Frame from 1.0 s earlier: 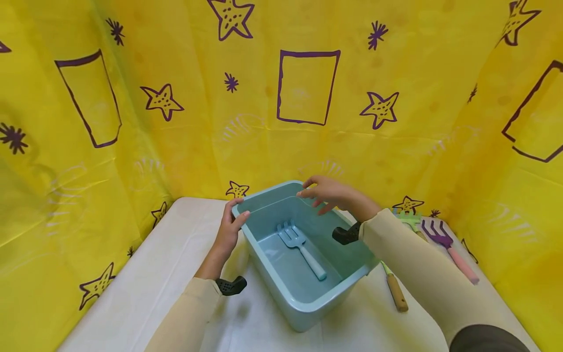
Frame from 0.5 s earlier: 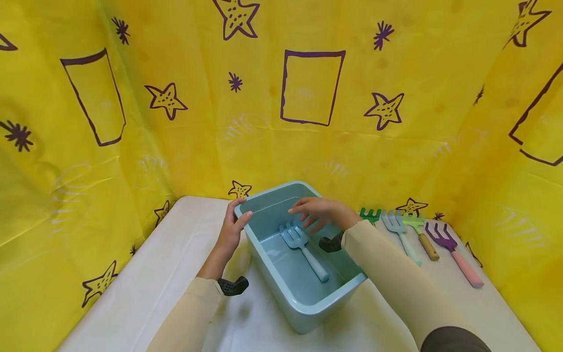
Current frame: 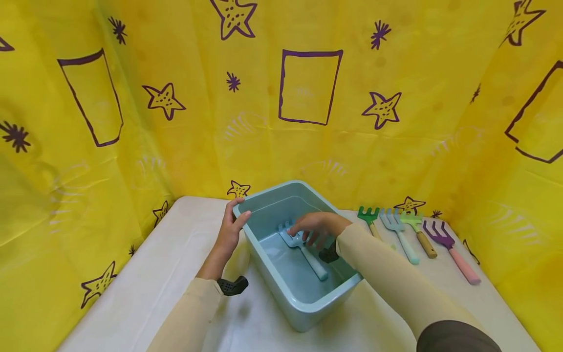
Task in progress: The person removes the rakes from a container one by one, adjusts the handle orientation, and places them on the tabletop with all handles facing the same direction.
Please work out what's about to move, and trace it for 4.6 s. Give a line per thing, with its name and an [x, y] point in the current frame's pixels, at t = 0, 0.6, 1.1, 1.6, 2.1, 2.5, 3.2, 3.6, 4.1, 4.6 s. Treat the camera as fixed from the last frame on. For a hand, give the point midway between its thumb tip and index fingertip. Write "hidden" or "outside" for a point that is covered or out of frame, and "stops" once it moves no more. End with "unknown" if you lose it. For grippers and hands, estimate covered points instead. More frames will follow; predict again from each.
light blue plastic rake: [304, 251] [303, 251] [301, 248] [300, 240] [296, 234] [293, 234] [306, 211] [331, 203] [363, 208] [390, 223]
right hand: [287, 235] [291, 250] [292, 250] [297, 243] [295, 236] [292, 239] [305, 218] [330, 208] [361, 214] [388, 226]

